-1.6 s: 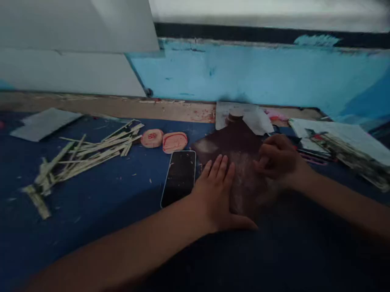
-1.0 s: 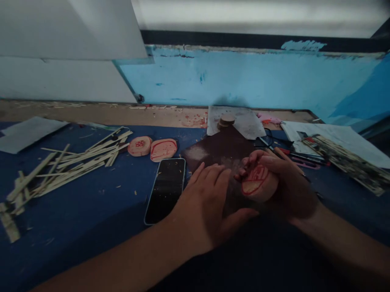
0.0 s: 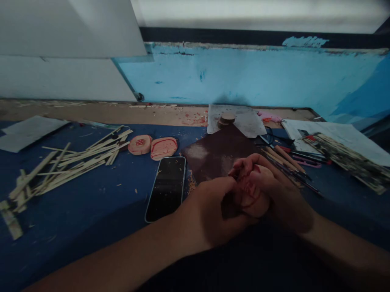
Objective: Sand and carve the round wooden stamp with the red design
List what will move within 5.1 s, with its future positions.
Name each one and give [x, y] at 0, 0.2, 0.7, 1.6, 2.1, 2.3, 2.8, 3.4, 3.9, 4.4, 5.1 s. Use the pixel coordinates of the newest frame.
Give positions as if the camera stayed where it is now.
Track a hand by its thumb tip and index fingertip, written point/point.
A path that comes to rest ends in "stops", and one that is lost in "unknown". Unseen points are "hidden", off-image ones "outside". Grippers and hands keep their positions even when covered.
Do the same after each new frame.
round wooden stamp with red design: [253, 195] [255, 192] [256, 181] [253, 177] [252, 178] [252, 178] [251, 176] [246, 175] [242, 184] [236, 190] [241, 167]
left hand: [258, 219]/[239, 209] [260, 221]/[239, 204] [259, 213]/[231, 184] [248, 190]/[237, 178] [255, 200]/[239, 182] [255, 201]/[239, 182] [234, 193]/[235, 178] [244, 223]/[225, 172] stops
right hand: [249, 174]/[248, 173] [254, 167]/[251, 169] [260, 169]/[248, 154] [247, 165]/[242, 154] [244, 168]/[240, 157] [244, 167]/[240, 157] [242, 166]/[242, 156] [248, 195]/[234, 157] [241, 193]/[231, 170] [236, 190]/[231, 170] [236, 180]/[232, 162]

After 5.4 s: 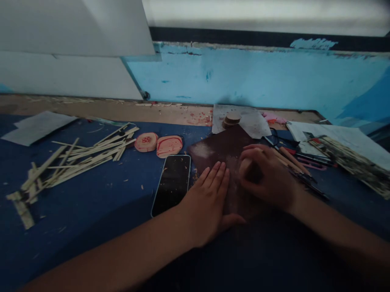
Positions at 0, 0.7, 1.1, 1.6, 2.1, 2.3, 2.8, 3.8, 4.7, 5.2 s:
round wooden stamp with red design: [246, 170] [237, 186] [251, 164] [243, 176] [233, 190] [243, 178] [252, 164] [232, 193] [236, 184] [232, 196]
right hand: [240, 182]/[236, 165] [240, 187]/[233, 168] [242, 180]/[241, 161] [240, 185]/[234, 166] [239, 189]/[230, 172] [240, 184]/[235, 166] [241, 180]/[241, 160] [238, 192]/[229, 173] stops

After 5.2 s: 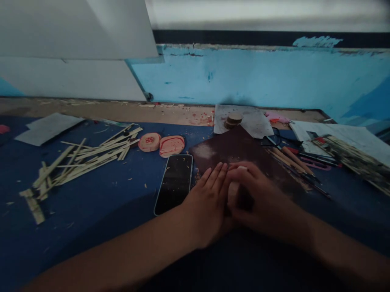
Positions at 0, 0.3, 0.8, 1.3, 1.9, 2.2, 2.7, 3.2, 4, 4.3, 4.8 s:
round wooden stamp with red design: [235, 194] [232, 195] [246, 177] [254, 166] [249, 177] [243, 191] [265, 166] [263, 176] [256, 161] [247, 166] [248, 168]
left hand: [248, 220]/[234, 175] [247, 220]/[234, 176] [248, 220]/[232, 174] [250, 221]/[231, 174] [250, 222]/[232, 175] [250, 221]/[233, 175] [254, 219]/[233, 174] [279, 213]/[260, 199] [250, 170]/[243, 172] [255, 185]/[243, 183] [258, 192]/[252, 183]
right hand: [240, 190]/[231, 174] [240, 191]/[230, 175] [242, 183]/[238, 164] [245, 181]/[244, 162] [247, 185]/[241, 168] [243, 192]/[237, 175] [270, 163]/[251, 146] [273, 180]/[252, 154] [271, 170]/[251, 147] [258, 175]/[245, 155] [257, 177]/[241, 155]

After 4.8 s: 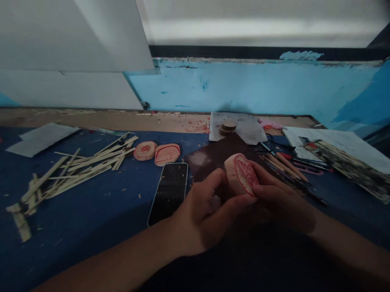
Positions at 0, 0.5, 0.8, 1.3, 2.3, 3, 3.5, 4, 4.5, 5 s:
left hand: [250, 202]/[245, 193] [247, 202]/[245, 195] [248, 204]/[246, 191] [246, 203]/[247, 189] [244, 208]/[247, 186] [250, 202]/[247, 184] [251, 203]/[240, 169] [252, 209]/[241, 166] [235, 176]/[245, 179] [257, 208]/[251, 180]
right hand: [250, 186]/[235, 164] [249, 186]/[234, 166] [248, 185]/[235, 163] [249, 186]/[236, 165] [249, 186]/[236, 164] [248, 186]/[235, 165] [243, 189]/[234, 165] [242, 191]/[233, 169] [252, 169]/[242, 159] [249, 172]/[239, 162]

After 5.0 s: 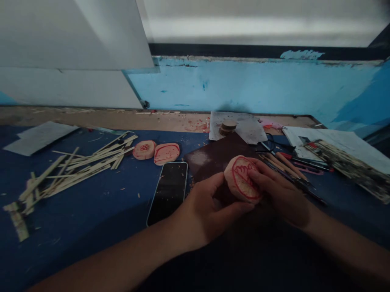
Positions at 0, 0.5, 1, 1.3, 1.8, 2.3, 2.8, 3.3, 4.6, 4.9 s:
round wooden stamp with red design: [244, 179] [244, 180] [251, 172] [240, 187] [249, 174] [248, 170] [237, 189] [249, 173] [237, 197] [238, 193]
left hand: [258, 208]/[252, 180] [259, 207]/[254, 180] [241, 218]/[225, 174] [244, 223]/[226, 177] [243, 223]/[224, 178] [244, 222]/[224, 177] [244, 222]/[226, 179] [244, 222]/[224, 178] [245, 224]/[225, 179] [246, 224]/[226, 179]
right hand: [249, 171]/[239, 161] [249, 171]/[238, 163] [244, 175]/[253, 163] [238, 187]/[234, 176] [241, 178]/[251, 176] [239, 176]/[251, 175] [238, 185]/[245, 187] [243, 181]/[250, 183] [241, 191]/[236, 187] [242, 188]/[240, 187]

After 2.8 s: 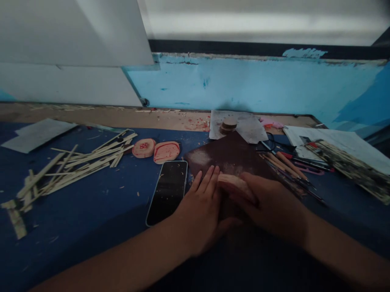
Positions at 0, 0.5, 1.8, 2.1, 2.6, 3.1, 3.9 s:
round wooden stamp with red design: [236, 188] [249, 171] [237, 196] [237, 192] [242, 180] [256, 166] hidden
left hand: [244, 221]/[225, 178] [243, 220]/[224, 177] [244, 223]/[225, 178] [245, 223]/[226, 178] [244, 223]/[224, 178] [245, 222]/[225, 177] [251, 209]/[234, 169]
right hand: [238, 184]/[244, 186] [242, 180]/[250, 182] [241, 190]/[235, 186] [241, 187]/[240, 186] [241, 184]/[237, 179] [250, 165]/[248, 167] unknown

